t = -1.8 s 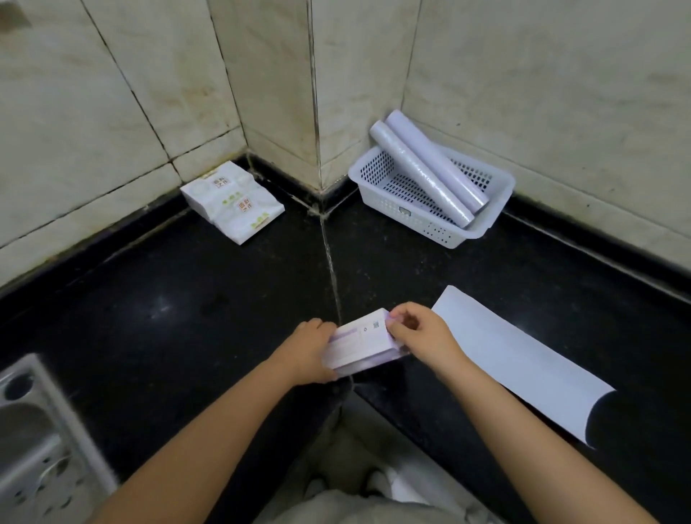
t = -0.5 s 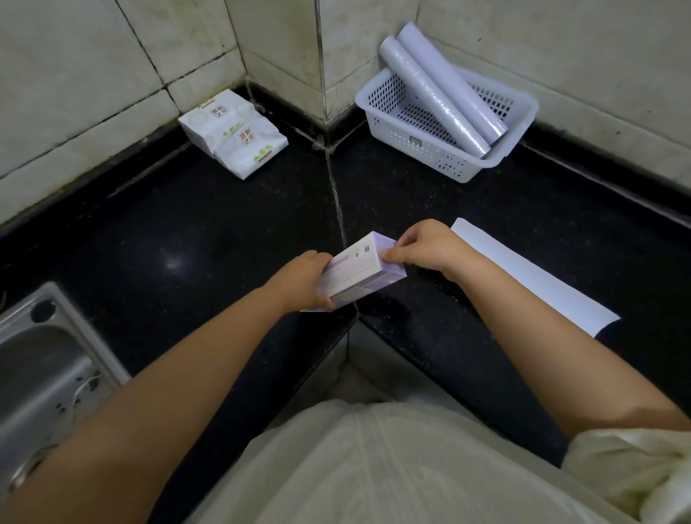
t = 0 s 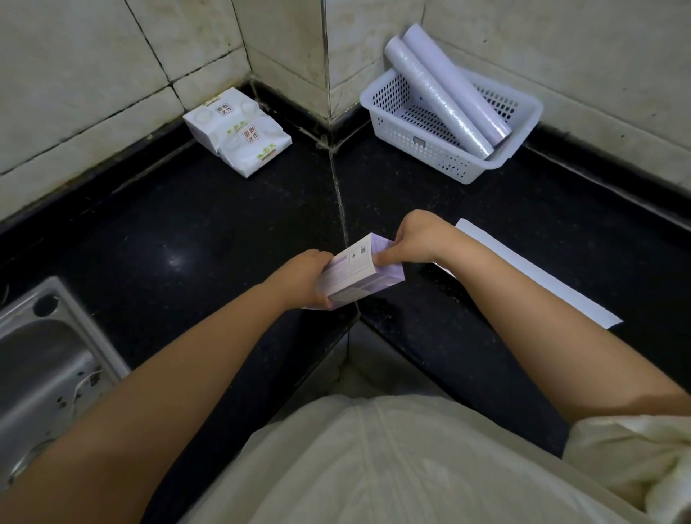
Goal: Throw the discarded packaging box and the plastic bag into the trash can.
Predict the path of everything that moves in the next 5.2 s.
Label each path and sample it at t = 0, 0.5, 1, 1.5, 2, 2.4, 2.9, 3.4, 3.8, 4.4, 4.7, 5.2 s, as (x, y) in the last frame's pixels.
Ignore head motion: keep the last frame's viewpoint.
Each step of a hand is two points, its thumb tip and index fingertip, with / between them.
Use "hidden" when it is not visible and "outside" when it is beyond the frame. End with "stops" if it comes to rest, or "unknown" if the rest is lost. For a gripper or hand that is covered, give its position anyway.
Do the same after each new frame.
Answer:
white and purple cardboard box: (352, 272) (361, 273) (350, 275) (348, 276) (335, 279) (333, 279) (342, 288) (347, 290) (351, 281) (370, 261) (364, 260) (395, 243)
bundle of blue-striped zip bags: hidden hidden hidden (385, 265) (366, 268) (365, 266) (377, 295) (395, 277) (412, 260) (517, 198) (501, 160) (486, 72)
left hand: (335, 302)/(336, 264) (341, 303)/(340, 266) (335, 306)/(337, 266) (333, 308)/(333, 266) (325, 312)/(326, 264) (324, 312)/(325, 266) (326, 313)/(338, 269) (331, 315)/(344, 271) (337, 306)/(339, 268) (357, 270)/(355, 241) (364, 238)/(362, 205) (397, 165)/(395, 144)
right hand: (372, 264)/(406, 263) (405, 256)/(407, 258) (405, 280)/(388, 247) (394, 285)/(384, 280) (387, 262)/(378, 232) (382, 264)/(356, 238) (381, 299)/(366, 271) (387, 284)/(380, 272) (442, 276)/(438, 269) (548, 230)/(543, 236) (532, 189)/(526, 189) (506, 108)/(501, 118)

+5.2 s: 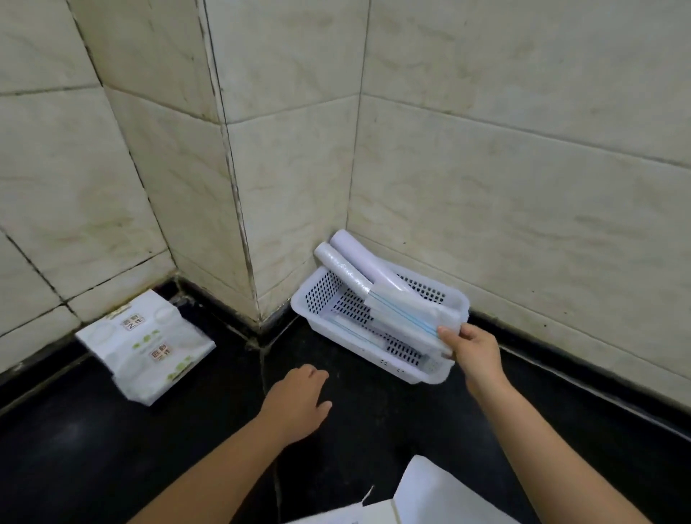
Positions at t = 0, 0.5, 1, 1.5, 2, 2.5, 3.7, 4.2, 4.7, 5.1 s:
white and purple cardboard box: (340, 516) hidden hidden hidden hidden hidden outside outside outside outside
bundle of blue-striped zip bags: (413, 319) (358, 328) (384, 313) (414, 327) (346, 328) (353, 346) (352, 315) (352, 315) (352, 315) hidden
curled white paper sheet: (448, 499) (448, 499) (448, 499) (448, 499) (448, 499) hidden outside outside outside hidden
left hand: (333, 396)/(330, 362) (340, 341)/(336, 317) (338, 322)/(331, 330) (350, 331)/(347, 332) (332, 296)/(325, 302) (342, 326)/(350, 316) outside/(308, 512) outside outside outside
right hand: (439, 330)/(436, 338) (375, 331)/(383, 325) (409, 314)/(414, 319) (443, 327)/(440, 332) (375, 331)/(376, 331) (375, 357)/(371, 363) outside outside outside unknown

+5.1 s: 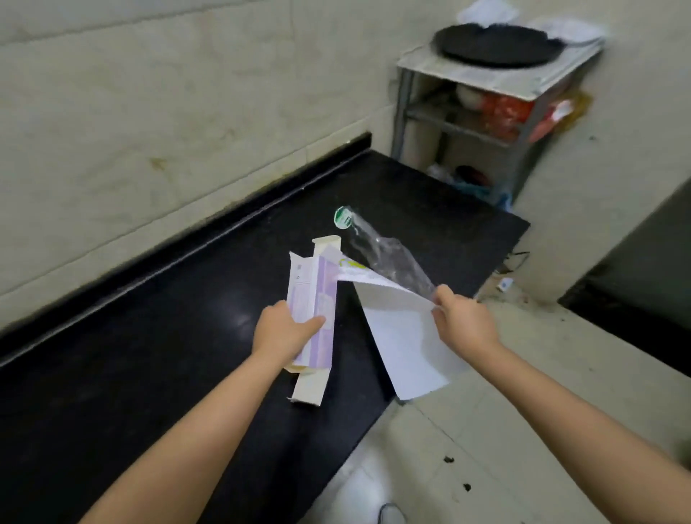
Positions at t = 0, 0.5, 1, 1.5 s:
white and purple cardboard box: (312, 311) outside outside outside
curled white paper sheet: (408, 337) outside outside outside
clear plastic wrapper bag: (387, 259) outside outside outside
left hand: (320, 314)/(297, 313) outside outside outside
right hand: (436, 305)/(438, 304) outside outside outside

